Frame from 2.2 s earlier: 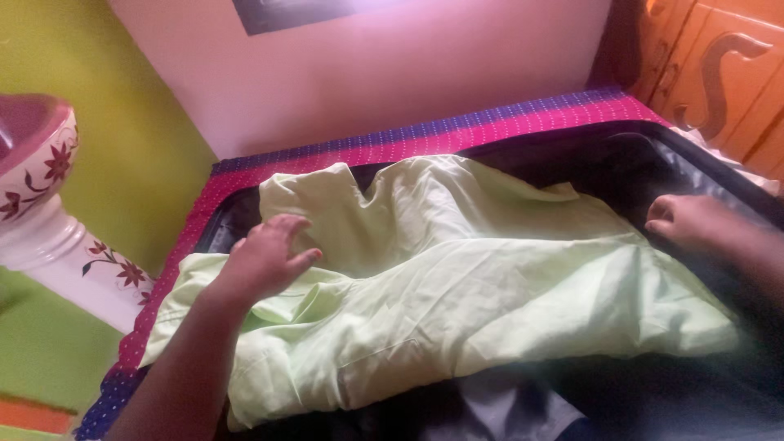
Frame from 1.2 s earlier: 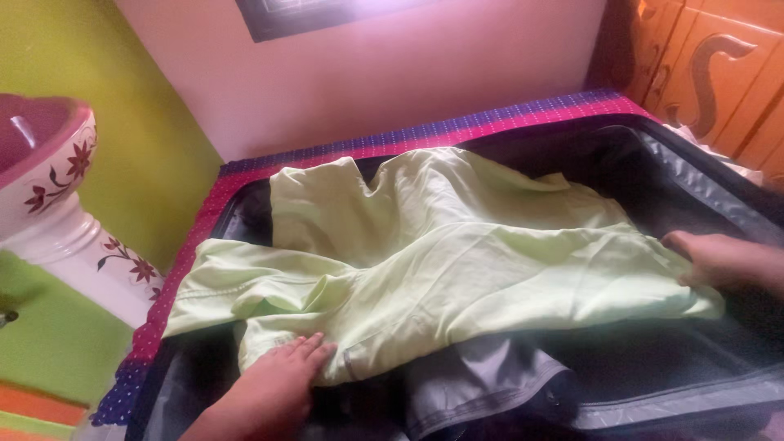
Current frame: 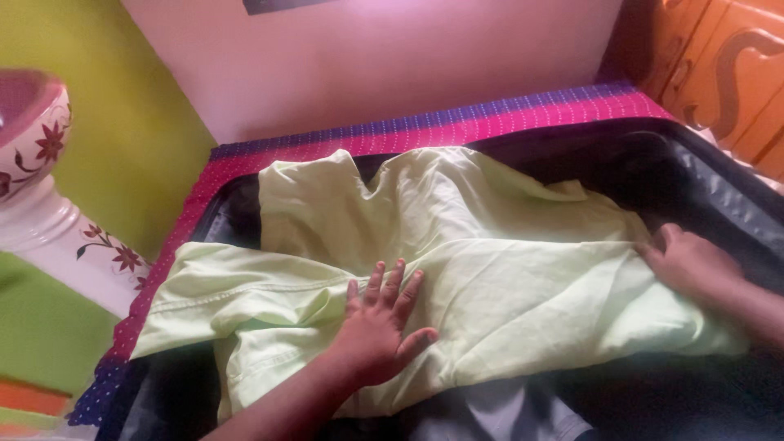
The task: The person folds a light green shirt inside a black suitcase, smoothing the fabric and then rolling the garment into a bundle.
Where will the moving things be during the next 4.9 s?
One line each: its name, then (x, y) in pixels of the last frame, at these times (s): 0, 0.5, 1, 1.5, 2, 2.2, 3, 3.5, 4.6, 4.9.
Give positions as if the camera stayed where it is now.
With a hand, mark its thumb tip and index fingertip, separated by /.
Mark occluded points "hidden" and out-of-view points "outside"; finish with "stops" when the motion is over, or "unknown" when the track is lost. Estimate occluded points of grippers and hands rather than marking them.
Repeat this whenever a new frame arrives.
light green shirt: (435, 276) (431, 258) (424, 260) (415, 276) (442, 276) (448, 266) (449, 259) (446, 256) (432, 272) (421, 268)
left hand: (435, 333)/(417, 272) (143, 272)/(123, 306) (128, 292)/(88, 306) (240, 187)/(241, 137) (344, 365)/(354, 342) (314, 351)/(313, 327) (304, 350)/(299, 292) (307, 343)/(293, 289) (598, 314)/(583, 296) (602, 287)/(597, 279)
right hand: (635, 244)/(667, 239) (625, 195)/(634, 192) (524, 291)/(510, 252) (537, 233)/(507, 222) (556, 337)/(539, 314) (610, 359)/(581, 338) (613, 309)/(596, 288) (656, 162)/(642, 129) (674, 383)/(668, 362) (664, 316)/(646, 315)

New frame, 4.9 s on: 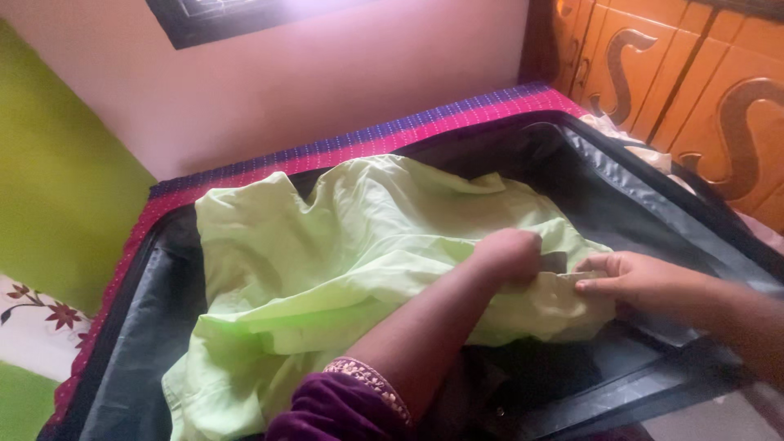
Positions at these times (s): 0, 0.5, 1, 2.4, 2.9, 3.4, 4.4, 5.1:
light green shirt: (380, 279) (384, 282) (381, 280) (367, 281) (379, 285) (375, 290) (366, 291) (345, 285)
left hand: (530, 270)/(526, 264) (557, 254)/(555, 245) (518, 276)/(537, 262) (167, 374)/(161, 360) (196, 411)/(190, 382) (190, 419)/(193, 388) (246, 434)/(237, 405) (258, 381)/(244, 364)
right hand: (575, 285)/(564, 287) (560, 260)/(552, 266) (564, 239)/(555, 237) unknown

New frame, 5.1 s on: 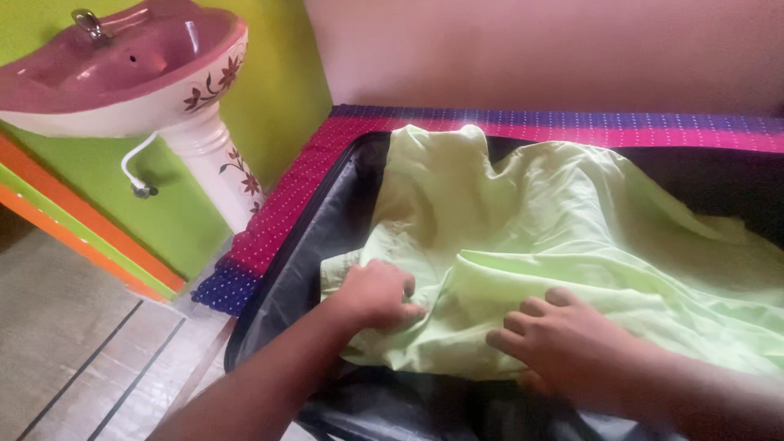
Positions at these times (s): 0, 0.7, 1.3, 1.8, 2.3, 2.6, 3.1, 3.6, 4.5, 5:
light green shirt: (539, 263) (537, 278) (531, 283) (534, 279) (540, 279) (544, 271) (558, 274) (544, 277) (530, 284) (538, 283)
left hand: (416, 311)/(403, 291) (376, 285)/(386, 275) (360, 308)/(388, 285) (428, 312)/(430, 273) (468, 359)/(454, 288) (580, 401)/(585, 349) (647, 385)/(636, 379) (707, 381)/(689, 333) (505, 360)/(506, 348) (429, 348)/(441, 326)
right hand: (525, 387)/(497, 343) (472, 240)/(474, 231) (470, 234)/(467, 227) (472, 246)/(466, 235) (505, 214)/(496, 209) (611, 231)/(604, 228) (641, 256)/(639, 260) (696, 293)/(684, 281) (768, 364)/(762, 329) (748, 413)/(692, 342)

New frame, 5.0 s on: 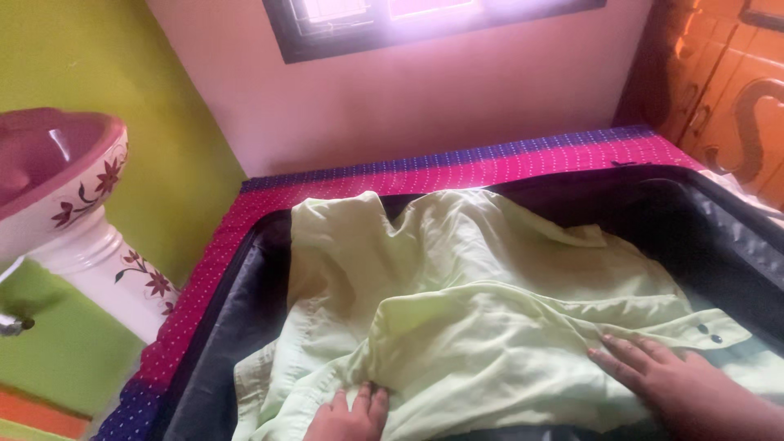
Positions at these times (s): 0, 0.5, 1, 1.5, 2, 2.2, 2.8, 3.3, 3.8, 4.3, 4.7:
light green shirt: (459, 321) (457, 337) (460, 324) (463, 316) (459, 318) (461, 317) (463, 319) (462, 319) (466, 301) (463, 312) (465, 312)
left hand: (371, 416)/(380, 388) outside/(370, 423) (578, 370)/(560, 321) (578, 363)/(580, 356) (576, 359)/(582, 354) (578, 356)/(587, 352) (580, 358)/(584, 354) (582, 360)/(587, 353) (527, 253)/(520, 231) (497, 247)/(479, 207) (487, 238)/(480, 208)
right hand: (654, 400)/(597, 344) (663, 337)/(635, 314) (622, 235)/(623, 230) (626, 231)/(621, 228) (620, 237)/(619, 230) (619, 238)/(617, 227) (639, 235)/(632, 220) (639, 237)/(633, 223) (584, 212)/(579, 204) (508, 270)/(516, 242) (527, 267)/(537, 238)

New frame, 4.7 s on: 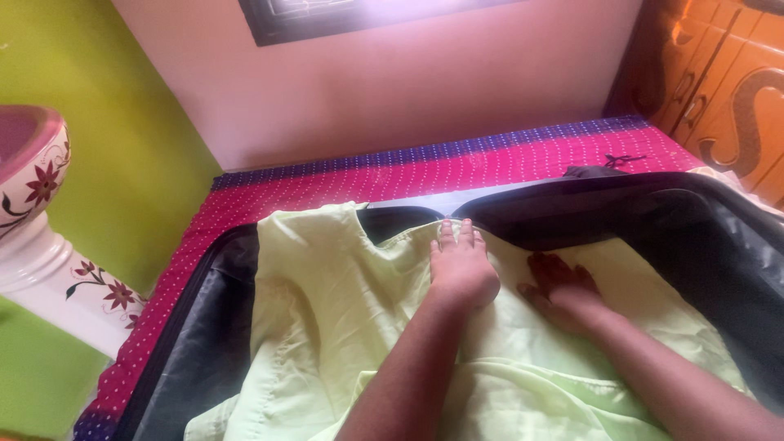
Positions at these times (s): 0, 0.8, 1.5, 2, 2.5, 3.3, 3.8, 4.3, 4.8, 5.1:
right hand: (523, 290)/(535, 255) (539, 277)/(554, 252) (555, 271)/(572, 249) (573, 266)/(604, 237) (573, 267)/(607, 238) (594, 254)/(602, 230) (608, 258)/(608, 246) (623, 253)/(620, 237) (649, 243)/(647, 237) (644, 259)/(640, 236)

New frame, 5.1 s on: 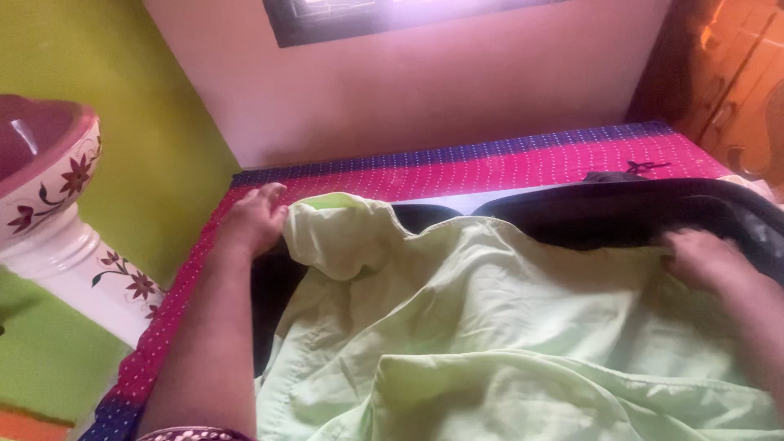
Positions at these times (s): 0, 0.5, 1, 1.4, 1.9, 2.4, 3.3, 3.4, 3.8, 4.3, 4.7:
light green shirt: (478, 341) (480, 337) (483, 341) (483, 346) (476, 343) (485, 381) (491, 386) (492, 384) (490, 379) (486, 381) (480, 385)
left hand: (284, 205)/(276, 188) (292, 199)/(291, 196) (281, 232)/(280, 216) (271, 215)/(264, 220) (169, 173)/(170, 179) (90, 289)/(82, 297) (559, 358)/(557, 301) (622, 394)/(608, 331) (633, 437)/(591, 403) (508, 315)/(490, 265) (493, 352)/(463, 301)
right hand: (666, 262)/(662, 239) (666, 269)/(659, 252) (672, 274)/(666, 258) (675, 258)/(674, 239) (722, 242)/(723, 233) (754, 286)/(748, 274) (712, 319)/(695, 303) (710, 312)/(704, 308) (700, 291)/(704, 287) (665, 282)/(657, 268) (603, 312)/(610, 275)

